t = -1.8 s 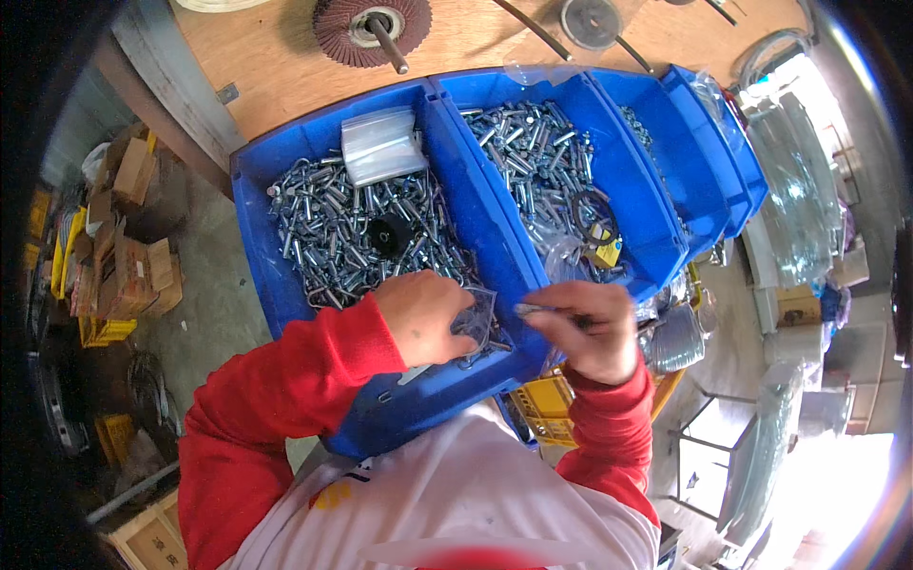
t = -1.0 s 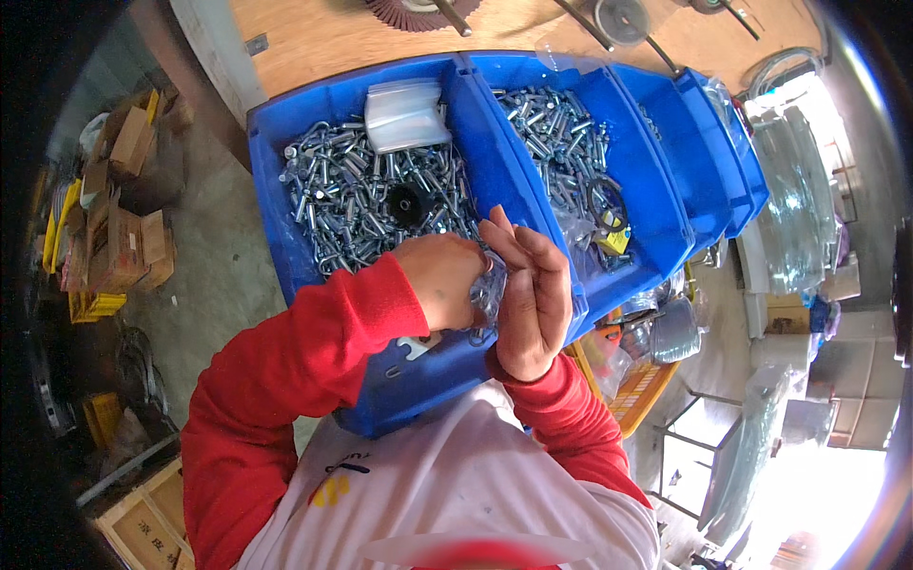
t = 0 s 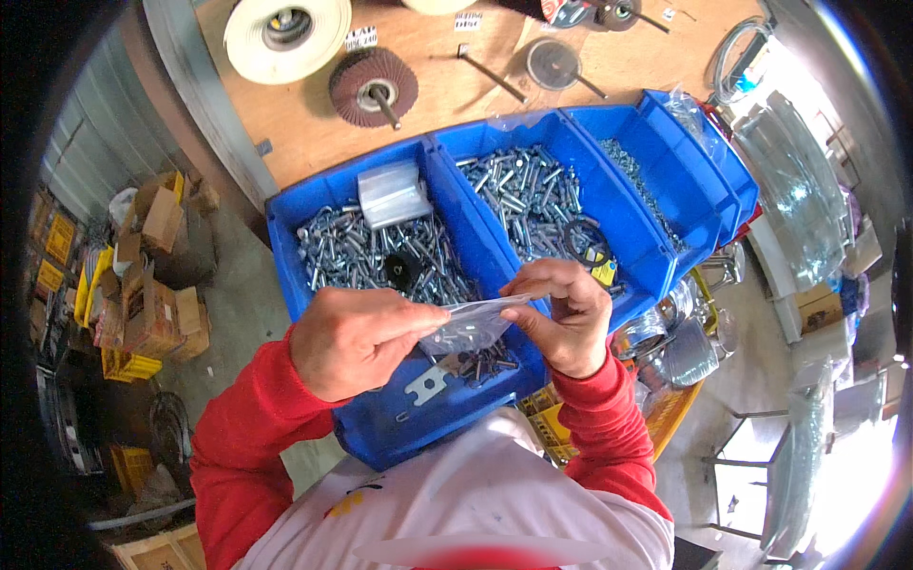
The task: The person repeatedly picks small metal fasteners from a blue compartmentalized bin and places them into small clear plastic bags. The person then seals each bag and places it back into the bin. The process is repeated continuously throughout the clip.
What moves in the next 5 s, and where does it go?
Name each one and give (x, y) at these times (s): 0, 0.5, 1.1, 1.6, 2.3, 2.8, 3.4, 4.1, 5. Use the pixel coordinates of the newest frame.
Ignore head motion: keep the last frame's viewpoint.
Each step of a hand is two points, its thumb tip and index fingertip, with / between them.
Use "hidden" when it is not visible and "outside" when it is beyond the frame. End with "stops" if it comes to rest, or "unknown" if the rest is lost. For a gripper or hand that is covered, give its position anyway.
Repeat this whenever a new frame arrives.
small clear zip bag with fasteners: (465, 328) (504, 309) (525, 324) (525, 318) (542, 302) (548, 341) (742, 111) hidden hidden
small clear zip bag: hidden hidden hidden hidden hidden hidden hidden (391, 192) (446, 318)
left hand: (420, 329)/(434, 316) (501, 295)/(487, 296) (522, 308)/(512, 309) (509, 308)/(501, 307) (503, 280)/(492, 282) (526, 313)/(517, 316) outside (388, 213)/(384, 214) (407, 357)/(411, 364)
right hand: (501, 312)/(513, 284) (516, 289)/(536, 252) (537, 301)/(541, 299) (536, 300)/(540, 298) (580, 282)/(577, 285) (564, 346)/(565, 328) (757, 100)/(763, 99) (463, 352)/(468, 345) (494, 311)/(499, 292)

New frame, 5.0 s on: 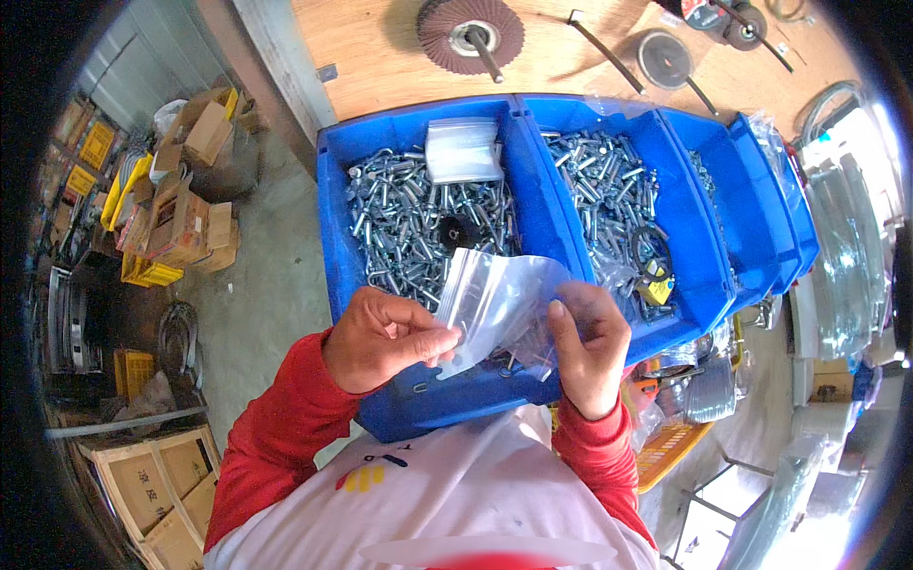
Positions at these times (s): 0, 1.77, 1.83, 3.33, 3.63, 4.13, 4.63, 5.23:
small clear zip bag: (499, 305) (503, 256) (499, 242) (442, 187) (509, 292) (496, 293) (490, 282) (499, 313)
bunch of metal hook bolts: hidden hidden hidden (449, 305) (571, 344) (517, 327) (516, 334) (513, 321)
left hand: (448, 339)/(449, 345) (452, 273)/(486, 256) (437, 256)/(474, 245) (446, 224)/(453, 210) (486, 317)/(479, 281) (449, 298)/(468, 289) (452, 285)/(472, 266) (480, 329)/(499, 303)
right hand: (551, 308)/(560, 289) (499, 322)/(506, 325) (499, 301)/(503, 302) (437, 320)/(442, 306) (528, 339)/(538, 319) (526, 333)/(533, 333) (516, 345)/(526, 347) (499, 328)/(499, 308)

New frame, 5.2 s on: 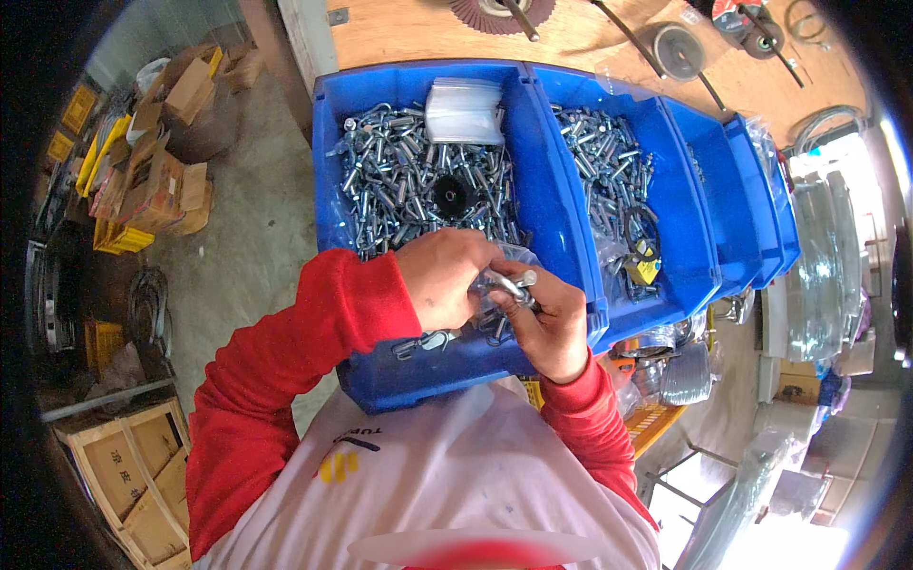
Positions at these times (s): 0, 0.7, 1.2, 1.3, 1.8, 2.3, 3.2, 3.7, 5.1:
small clear zip bag: (495, 278) (487, 289) (473, 290) (474, 293) (498, 271) (518, 274) (517, 258) (481, 249) (477, 253)
bunch of metal hook bolts: (512, 286) (512, 296) (493, 282) (487, 279) hidden hidden hidden hidden hidden
left hand: (474, 293)/(495, 268) (470, 302)/(489, 277) (466, 306)/(490, 273) (463, 299)/(487, 267) (460, 272)/(504, 248) (493, 267)/(527, 251) (517, 285)/(538, 247) (480, 259)/(493, 228) (464, 239)/(470, 220)
right hand: (497, 293)/(498, 272) (491, 298)/(498, 275) (457, 296)/(476, 268) (462, 292)/(484, 265) (526, 315)/(531, 297) (561, 203)/(570, 206) (538, 269)/(540, 244) (743, 228)/(739, 229) (711, 248)/(697, 239)

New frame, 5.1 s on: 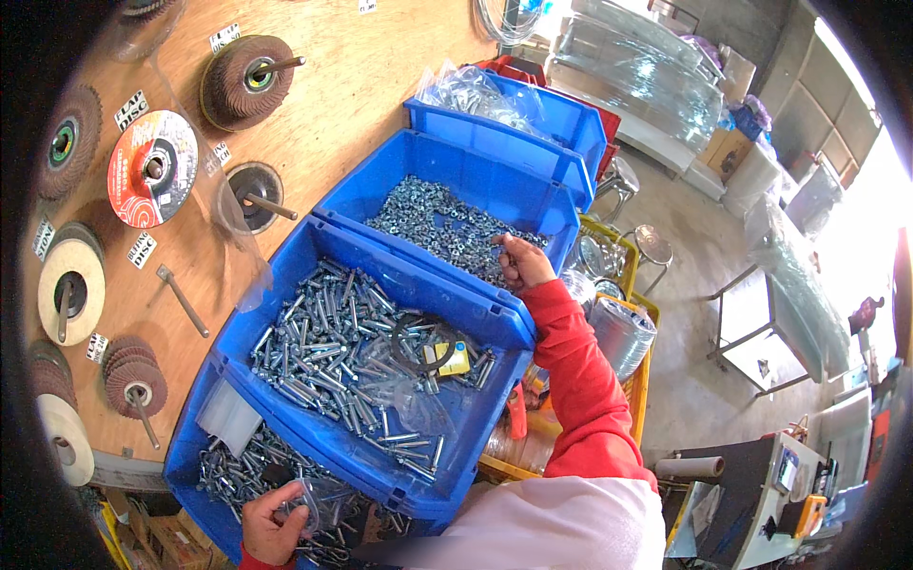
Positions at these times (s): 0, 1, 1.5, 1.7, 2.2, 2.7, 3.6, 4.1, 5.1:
small clear zip bag: (322, 504) (324, 504) (324, 504) (317, 499) (330, 500) (338, 494) (325, 513) (326, 519) (307, 562)
left hand: (303, 511)/(298, 488) (300, 510)/(295, 488) (312, 520)/(301, 488) (327, 514)/(311, 478) (345, 521)/(326, 482) (350, 517)/(326, 487) (341, 519)/(327, 488) (319, 539)/(310, 538) (294, 559)/(292, 558)
right hand: (510, 237)/(493, 242) (478, 260)/(490, 253) (497, 226)/(498, 227) (492, 243)/(491, 247) (308, 503)/(288, 491) (293, 492)/(266, 468) (323, 523)/(292, 504) (358, 501)/(349, 494) (315, 540)/(312, 535)

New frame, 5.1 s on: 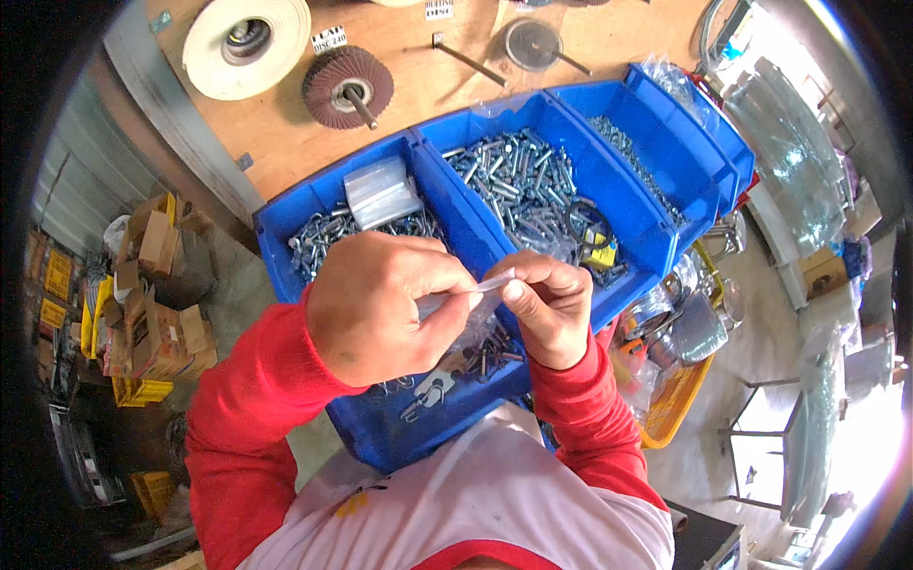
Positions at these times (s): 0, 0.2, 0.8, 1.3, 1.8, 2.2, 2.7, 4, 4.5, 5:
small clear zip bag: (468, 313) (465, 321) (485, 322) (494, 314) (500, 305) (497, 299) (504, 306) (501, 379) hidden hidden
left hand: (463, 298)/(459, 298) (458, 308)/(454, 307) (463, 315)/(458, 315) (457, 307)/(452, 306) (450, 289)/(453, 283) (445, 275)/(449, 269) (477, 285)/(468, 281) (469, 320)/(458, 324) (419, 242)/(409, 226) (389, 200)/(378, 211)
right hand: (502, 288)/(498, 284) (492, 295)/(490, 292) (489, 306)/(490, 301) (514, 290)/(519, 293) (544, 274)/(546, 279) (552, 270)/(550, 273) (551, 275)/(552, 280) (529, 375)/(534, 376) (745, 80)/(756, 81) (530, 300)/(542, 265)

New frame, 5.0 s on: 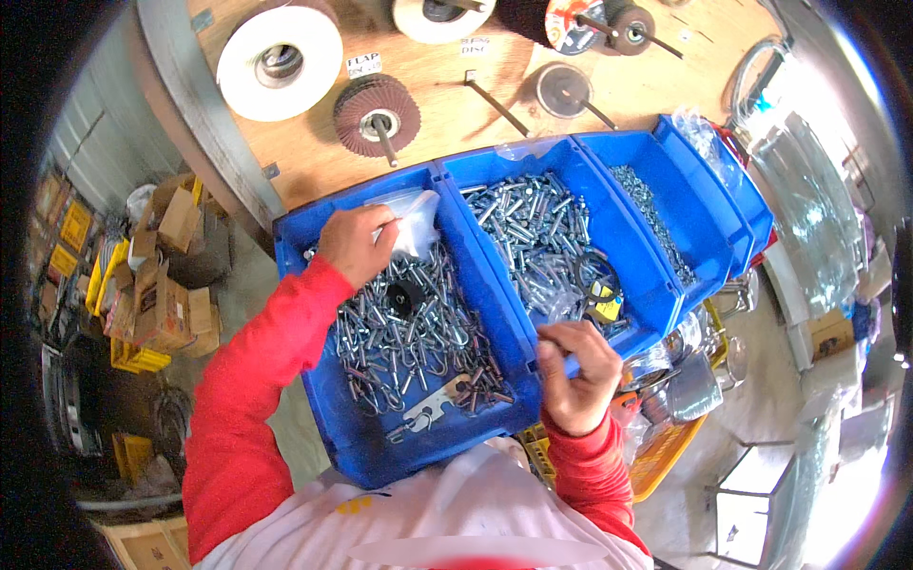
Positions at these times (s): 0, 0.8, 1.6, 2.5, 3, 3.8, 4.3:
small clear zip bag: (409, 224) (431, 357) (412, 342) (376, 273) (375, 273) (427, 340) (442, 366)
bunch of metal hook bolts: hidden hidden hidden (391, 382) (405, 395) (451, 346) (452, 354)
left hand: (405, 231)/(393, 239) (405, 411)/(406, 410) (376, 340)/(374, 340) (346, 285)/(358, 266) (348, 286)/(359, 269) (411, 363)/(431, 337) (435, 386)/(448, 367)
right hand: (523, 349)/(540, 318) (474, 378)/(498, 350) (439, 371)/(451, 392) (398, 395)/(414, 378) (414, 404)/(417, 385) (428, 363)/(436, 320) (442, 372)/(447, 349)

